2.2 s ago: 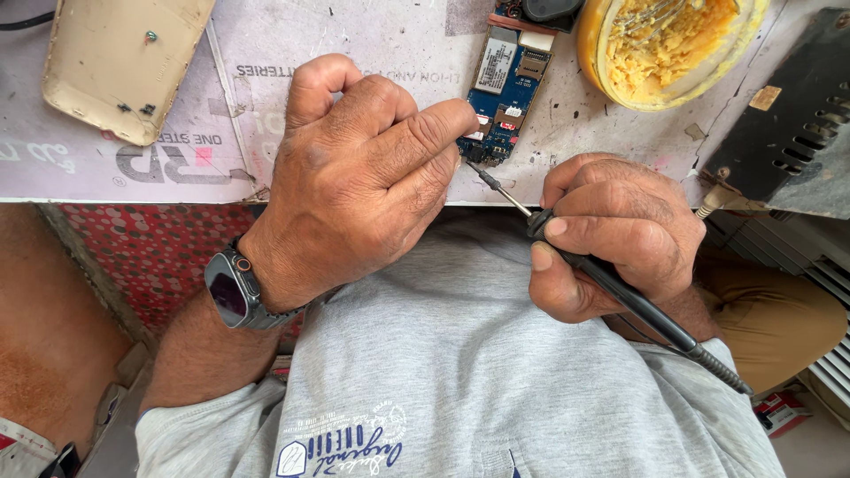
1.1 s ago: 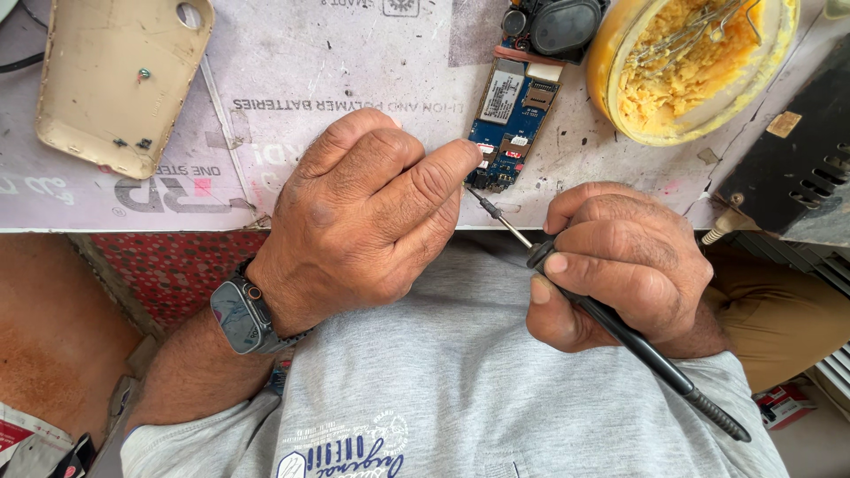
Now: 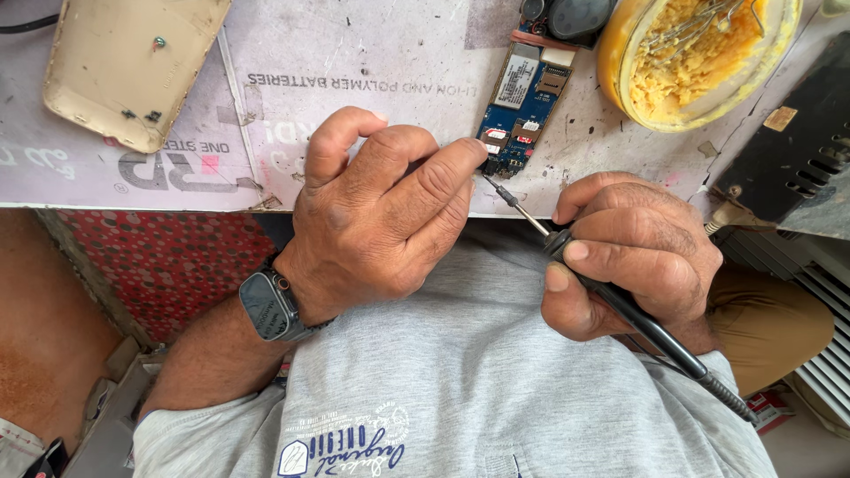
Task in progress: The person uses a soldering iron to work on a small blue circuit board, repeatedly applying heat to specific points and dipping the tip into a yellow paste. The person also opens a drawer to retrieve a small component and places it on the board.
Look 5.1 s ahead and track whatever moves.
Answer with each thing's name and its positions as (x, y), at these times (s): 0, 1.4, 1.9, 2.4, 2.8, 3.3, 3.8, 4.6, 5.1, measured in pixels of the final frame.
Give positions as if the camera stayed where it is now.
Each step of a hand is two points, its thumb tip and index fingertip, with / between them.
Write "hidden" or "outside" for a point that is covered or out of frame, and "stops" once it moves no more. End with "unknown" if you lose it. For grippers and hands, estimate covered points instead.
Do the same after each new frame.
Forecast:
black soldering iron: (615, 295) (626, 295) (664, 234) (615, 154) (612, 153) (610, 159) (608, 159) (648, 202) (608, 191)
tiny black component with metal pins: hidden hidden (473, 210) (463, 161) (472, 161) (478, 169) (475, 169) (477, 177) (495, 207)
left hand: (454, 187)/(460, 182) (466, 195)/(469, 187) (472, 217)/(470, 201) (462, 172)/(462, 152) (466, 173)/(467, 156) (472, 179)/(473, 161) (471, 181)/(471, 162) (479, 185)/(475, 167) (498, 214)/(489, 212)
right hand: (545, 256)/(583, 244) (562, 264)/(609, 243) (664, 235)/(665, 210) (623, 145)/(601, 152) (621, 145)/(603, 151) (626, 154)/(606, 158) (623, 155)/(604, 156) (664, 201)/(649, 180) (524, 206)/(566, 168)

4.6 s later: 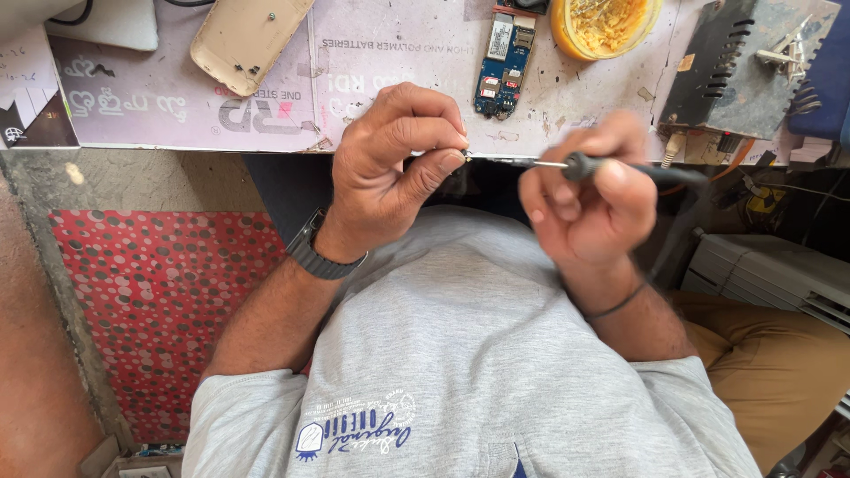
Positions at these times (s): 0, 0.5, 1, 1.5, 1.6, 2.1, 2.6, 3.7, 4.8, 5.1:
black soldering iron: (600, 169) (566, 157) (560, 157) (596, 187) (589, 206) (585, 242) (598, 248) (610, 236) (587, 179) (563, 143)
blue phone circuit board: (510, 42) (510, 42) (510, 42) (510, 42) (510, 42) (510, 42) (510, 42) (510, 42) (511, 80) (464, 74)
tiny black component with metal pins: (466, 157) (483, 179) (485, 182) (470, 148) (469, 145) hidden hidden hidden hidden hidden
left hand: (468, 164)/(464, 149) (486, 184)/(478, 173) (483, 186)/(479, 180) (458, 146)/(461, 142) (457, 144)/(459, 142) (456, 175)/(457, 173) (453, 191)/(456, 188) (471, 178)/(480, 159) (451, 207)/(444, 202) (434, 202)/(434, 197)
right hand: (611, 165)/(597, 152) (506, 182)/(531, 142) (495, 180)/(531, 142) (577, 215)/(576, 157) (576, 222)/(581, 168) (542, 232)/(561, 212) (546, 242)/(567, 212) (563, 226)/(582, 210) (550, 178)/(548, 154) (534, 148)/(527, 122)

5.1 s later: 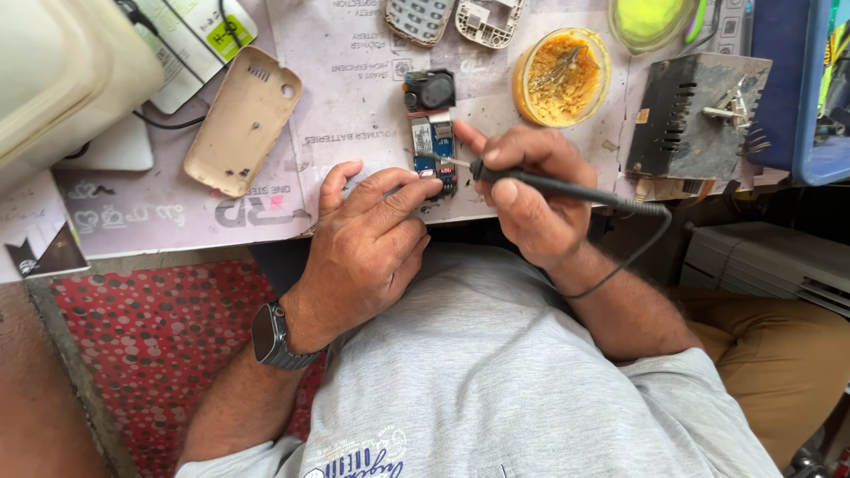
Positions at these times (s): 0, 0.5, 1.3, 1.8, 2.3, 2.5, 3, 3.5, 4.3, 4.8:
black soldering iron: (534, 181) (582, 220) (569, 261) (563, 279) (555, 275) (557, 273) (557, 274) (562, 276) (516, 193) (499, 172)
blue phone circuit board: (432, 134) (427, 131) (429, 149) (429, 149) (429, 147) (429, 147) (428, 149) (428, 150) (428, 145) (418, 148)
left hand: (420, 240)/(419, 236) (424, 216)/(418, 212) (418, 227)/(424, 222) (416, 229)/(422, 222) (419, 228)/(425, 221) (420, 228)/(426, 221) (416, 229)/(419, 224) (416, 230)/(422, 224) (408, 207)/(411, 194) (399, 212)/(405, 200)
right hand: (507, 188)/(498, 163) (549, 218)/(555, 187) (542, 263)/(543, 237) (511, 274)/(528, 251) (500, 268)/(518, 245) (504, 265)/(521, 244) (504, 267)/(520, 247) (510, 275)/(522, 251) (449, 243)/(481, 200) (449, 195)/(463, 180)

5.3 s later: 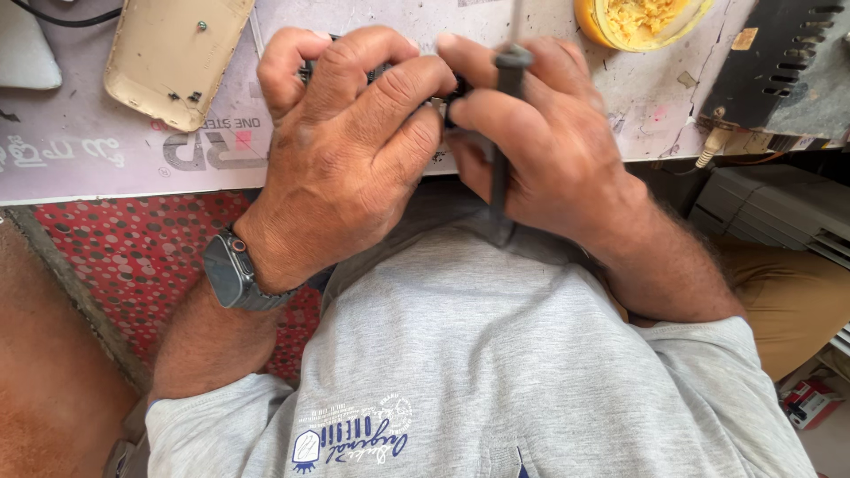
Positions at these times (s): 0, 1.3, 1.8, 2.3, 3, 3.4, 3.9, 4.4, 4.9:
black soldering iron: (509, 100) (621, 230) (613, 226) (610, 228) (608, 229) (600, 225) (596, 220) (593, 218) (590, 214)
blue phone circuit board: (385, 85) (379, 100) (375, 103) (370, 106) (371, 107) (366, 105) stops
left hand: (417, 137)/(430, 114) (426, 169)/(435, 147) (417, 169)/(431, 155) (410, 167)/(422, 160) (414, 164)/(426, 156) (413, 167)/(424, 157) (405, 166)/(418, 152) (405, 164)/(418, 153) (409, 155)/(421, 150)
right hand: (458, 130)/(473, 112) (556, 221)/(559, 197) (546, 215)/(561, 185) (543, 217)/(560, 189) (538, 213)/(561, 188) (532, 212)/(552, 185) (525, 208)/(544, 180) (522, 205)/(544, 180) (515, 195)/(539, 174)

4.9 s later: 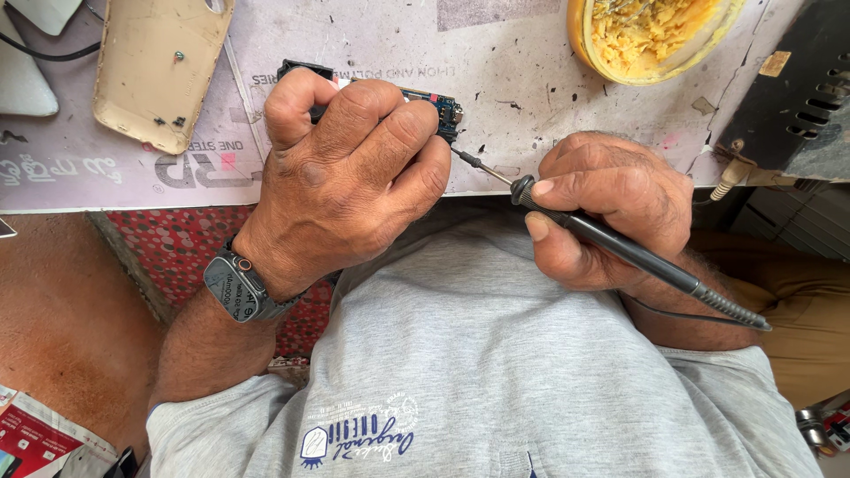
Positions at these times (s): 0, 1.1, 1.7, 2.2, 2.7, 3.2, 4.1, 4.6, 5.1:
black soldering iron: (603, 236) (603, 239) (609, 240) (604, 241) (606, 243) (603, 242) (603, 240) (603, 241) (625, 251)
right hand: (523, 209)/(549, 189) (520, 211)/(547, 190) (526, 214)/(554, 192) (522, 215)/(549, 194) (522, 219)/(552, 196) (519, 217)/(549, 193) (519, 216)/(548, 194) (526, 215)/(553, 194) (549, 224)/(567, 208)

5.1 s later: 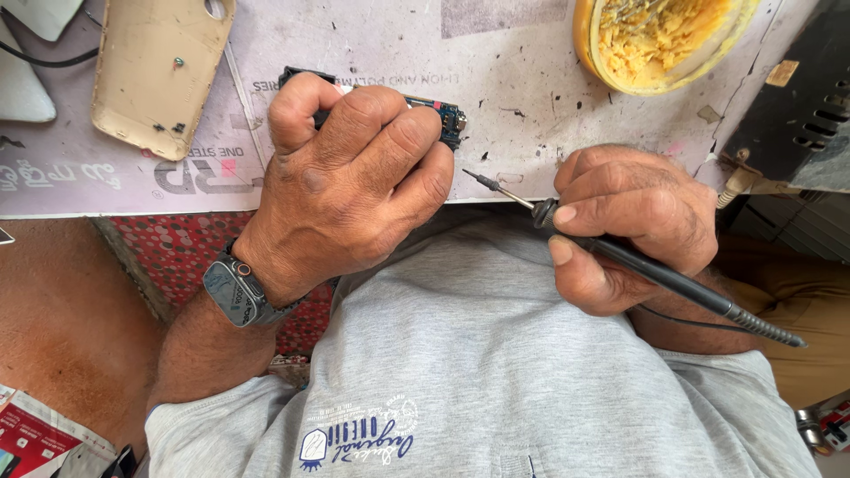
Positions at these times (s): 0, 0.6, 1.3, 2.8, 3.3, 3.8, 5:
black soldering iron: (626, 256) (630, 258) (633, 247) (637, 241) (629, 244) (624, 248) (628, 251)
blue phone circuit board: (373, 108) (378, 108) (382, 100) (387, 94) (376, 100) stops
left hand: (417, 174)/(428, 161) (430, 173)/(432, 160) (428, 159)/(433, 151) (429, 165)/(440, 151) (421, 162)/(436, 143) (428, 151)/(431, 147) (421, 160)/(433, 145)
right hand: (549, 229)/(568, 213) (554, 230)/(575, 212) (560, 215)/(581, 196) (568, 211)/(592, 190) (553, 218)/(580, 198) (550, 219)/(575, 196) (557, 228)/(586, 201)

